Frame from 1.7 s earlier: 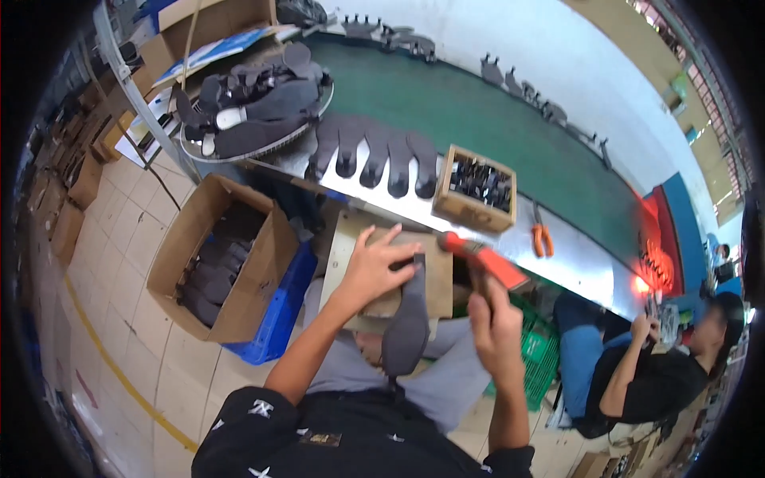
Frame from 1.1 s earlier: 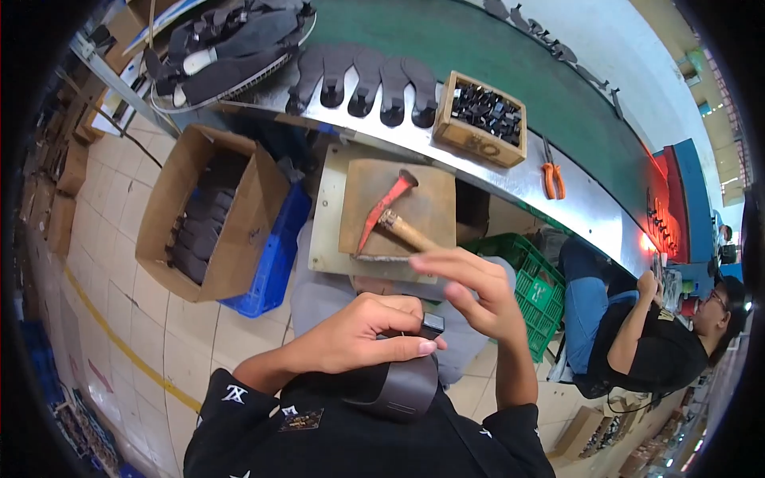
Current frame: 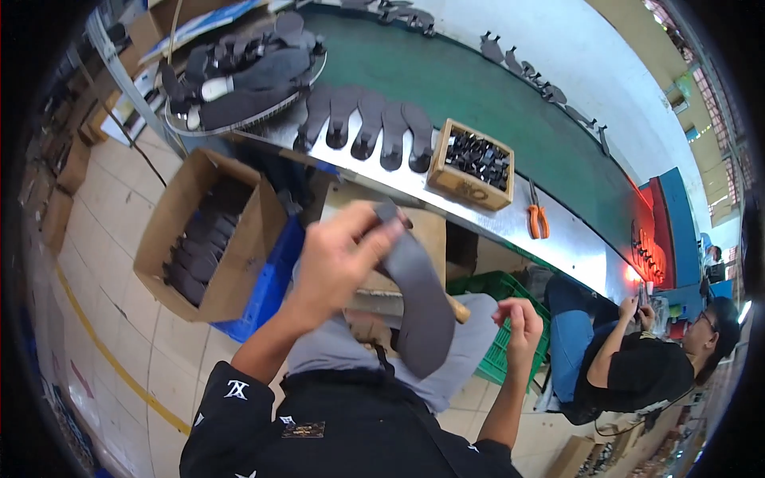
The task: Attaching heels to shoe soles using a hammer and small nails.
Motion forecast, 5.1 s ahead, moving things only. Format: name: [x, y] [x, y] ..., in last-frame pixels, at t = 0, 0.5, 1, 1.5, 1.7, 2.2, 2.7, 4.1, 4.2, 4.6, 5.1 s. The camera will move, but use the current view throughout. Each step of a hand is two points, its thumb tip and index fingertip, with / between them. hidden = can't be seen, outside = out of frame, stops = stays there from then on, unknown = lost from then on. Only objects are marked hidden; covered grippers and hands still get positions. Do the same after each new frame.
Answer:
dark heeled shoe sole: [416, 287] [367, 35] [345, 81] [324, 105] [318, 109] stops
left hand: [393, 231]/[395, 222] [318, 18]/[318, 29] [318, 56]/[311, 70] [312, 122]/[322, 94] [312, 127]/[318, 95] [311, 260]/[311, 252] [320, 264]/[314, 245] [334, 285]/[331, 275] [332, 285]/[329, 275] [326, 284]/[323, 274] [320, 281]/[318, 270]
right hand: [514, 307]/[501, 306] [480, 343]/[471, 342] [480, 343]/[470, 341] [480, 344]/[471, 342] [480, 342]/[472, 340] [483, 283]/[485, 285] [466, 280]/[473, 282] [457, 282]/[462, 286] stops

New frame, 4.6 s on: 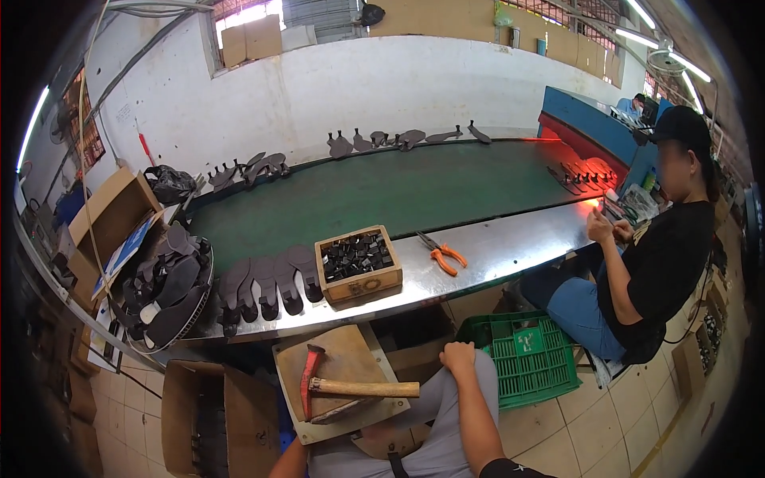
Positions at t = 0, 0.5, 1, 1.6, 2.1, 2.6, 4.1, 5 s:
red-headed hammer with wooden handle: [345, 387] [345, 387] [345, 387] [345, 387] [345, 387] [345, 387] [412, 383] [507, 396]
dark heeled shoe sole: hidden [582, 206] [582, 206] [582, 206] [582, 206] [582, 206] [312, 400] [332, 396]
left hand: [337, 424]/[331, 417] [330, 424]/[325, 417] [326, 424]/[320, 416] [320, 422]/[314, 415] [314, 425]/[307, 417] [315, 430]/[308, 422] [310, 359]/[280, 322] [353, 258]/[349, 254]
right hand: [443, 354]/[449, 354] [441, 355]/[449, 355] [441, 354]/[450, 354] [441, 355]/[449, 355] [440, 355]/[449, 354] [472, 319]/[468, 320] [443, 414]/[443, 406] [486, 397]/[480, 408]

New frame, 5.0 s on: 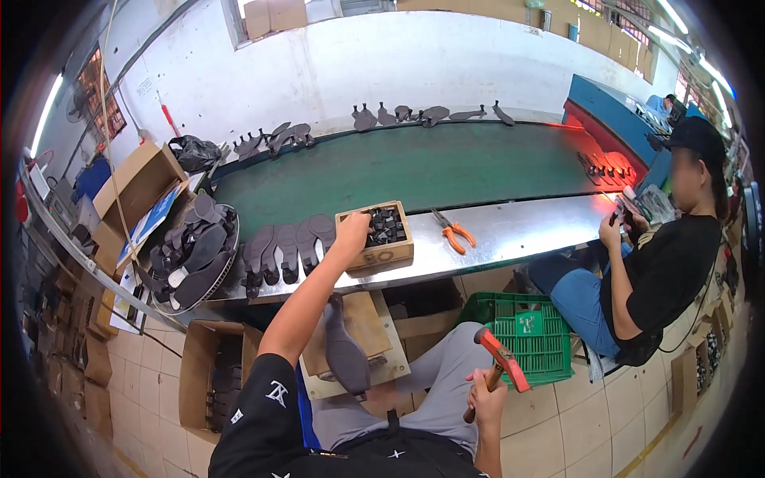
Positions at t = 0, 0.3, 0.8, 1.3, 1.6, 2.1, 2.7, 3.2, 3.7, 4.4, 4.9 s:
red-headed hammer with wooden handle: [495, 373] [493, 374] [497, 349] [488, 349] [477, 328] [398, 278] [367, 306] [383, 299] [381, 322] [389, 317] [424, 315]
dark heeled shoe sole: [342, 344] [342, 344] [342, 344] [342, 344] [342, 344] [334, 359] [337, 367] [334, 365] [335, 363] stops
small black heel tip with pin: hidden hidden [384, 291] [369, 359] [383, 335] [349, 305] [344, 311] [341, 316] stops
left hand: [370, 229]/[366, 225] [370, 230]/[368, 220] [378, 299]/[379, 280] [357, 368]/[356, 346] [339, 310]/[327, 290] [343, 313]/[338, 301] [343, 323]/[336, 313] [344, 325]/[342, 312] [342, 327]/[341, 318] [352, 338]/[300, 293] [353, 341]/[313, 291]
right hand: [477, 371]/[471, 381] [478, 369]/[471, 377] [451, 342]/[441, 339] [377, 372]/[376, 350] [385, 345]/[391, 333] [354, 307]/[354, 302] [348, 321]/[341, 311] [343, 333]/[342, 314] [349, 347]/[345, 325] [354, 344]/[350, 319] [355, 349]/[354, 332]

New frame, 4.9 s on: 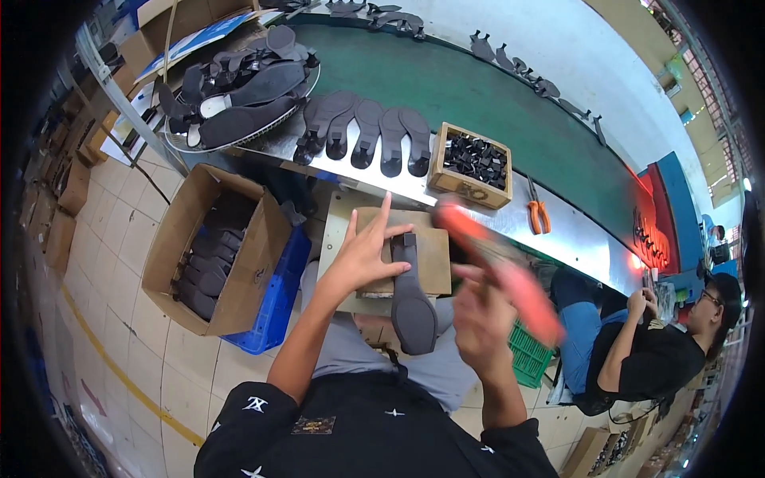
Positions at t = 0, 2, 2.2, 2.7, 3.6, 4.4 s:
red-headed hammer with wooden handle: [490, 277] [405, 266] stops
dark heeled shoe sole: [411, 296] [249, 21] [258, 28] [248, 46] hidden hidden
left hand: [409, 270]/[390, 194] [239, 31]/[225, 40] [238, 41]/[225, 44] [225, 59]/[217, 58] [495, 325]/[513, 309] [589, 399]/[618, 411]
right hand: [456, 298]/[457, 275] [496, 340]/[482, 340] [491, 345]/[478, 347] [474, 350]/[463, 349] [461, 345]/[452, 345] [464, 340]/[455, 336]

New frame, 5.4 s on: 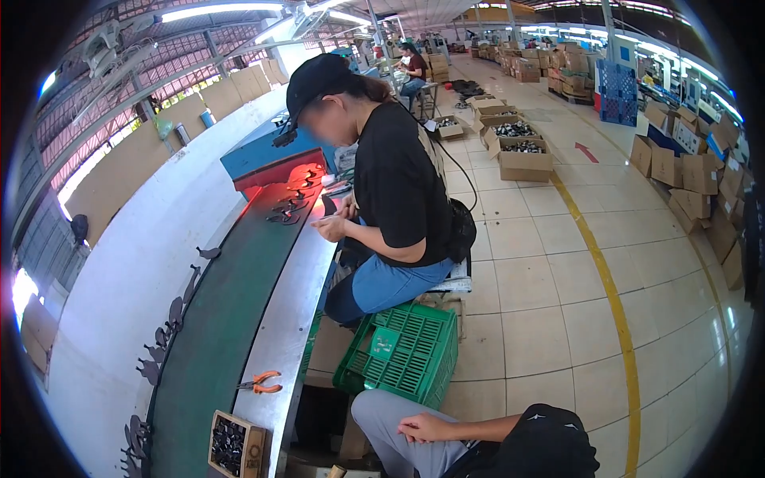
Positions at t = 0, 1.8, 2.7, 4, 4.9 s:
red-headed hammer with wooden handle: [337, 472] [337, 472] [337, 472] [337, 472] [356, 456]
dark heeled shoe sole: hidden [189, 371] [189, 371] [263, 442] outside
left hand: [278, 467]/[271, 458] outside outside outside outside
right hand: [400, 428]/[398, 435] [409, 420]/[411, 427] [406, 418]/[407, 425] [310, 398]/[299, 394] [352, 477]/[339, 463]

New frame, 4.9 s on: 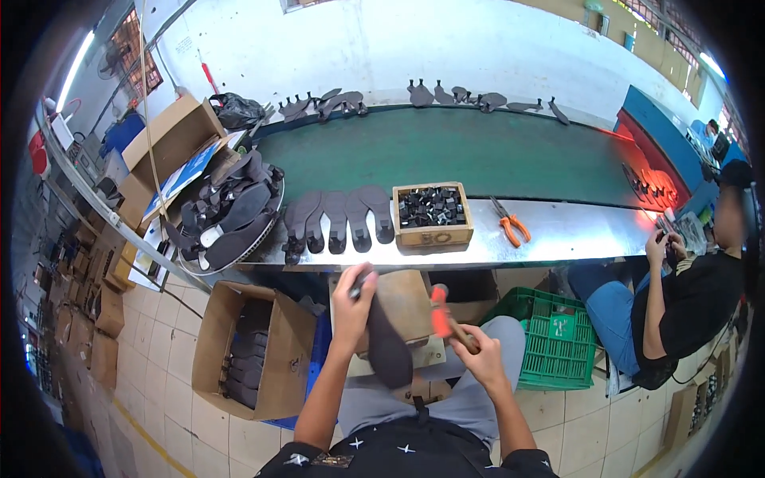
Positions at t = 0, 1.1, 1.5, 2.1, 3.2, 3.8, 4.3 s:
red-headed hammer with wooden handle: [457, 332] [539, 335] [524, 330] [527, 324] [413, 268] [393, 290] [431, 299]
dark heeled shoe sole: [382, 335] [412, 351] [412, 351] [412, 351] [400, 342] stops
small black heel tip with pin: hidden [470, 271] [461, 324] [473, 317] [392, 285] [394, 288] [396, 291]
left hand: [376, 279]/[366, 265] [465, 278]/[463, 279] [449, 334]/[447, 322] outside [394, 296]/[389, 281] [392, 299]/[390, 283] [394, 302]/[395, 287]
right hand: [452, 343]/[462, 326] [509, 332]/[505, 321] [470, 337]/[472, 315] [475, 330]/[477, 320] [400, 291]/[399, 279] [404, 299]/[401, 286] [426, 320]/[426, 304]

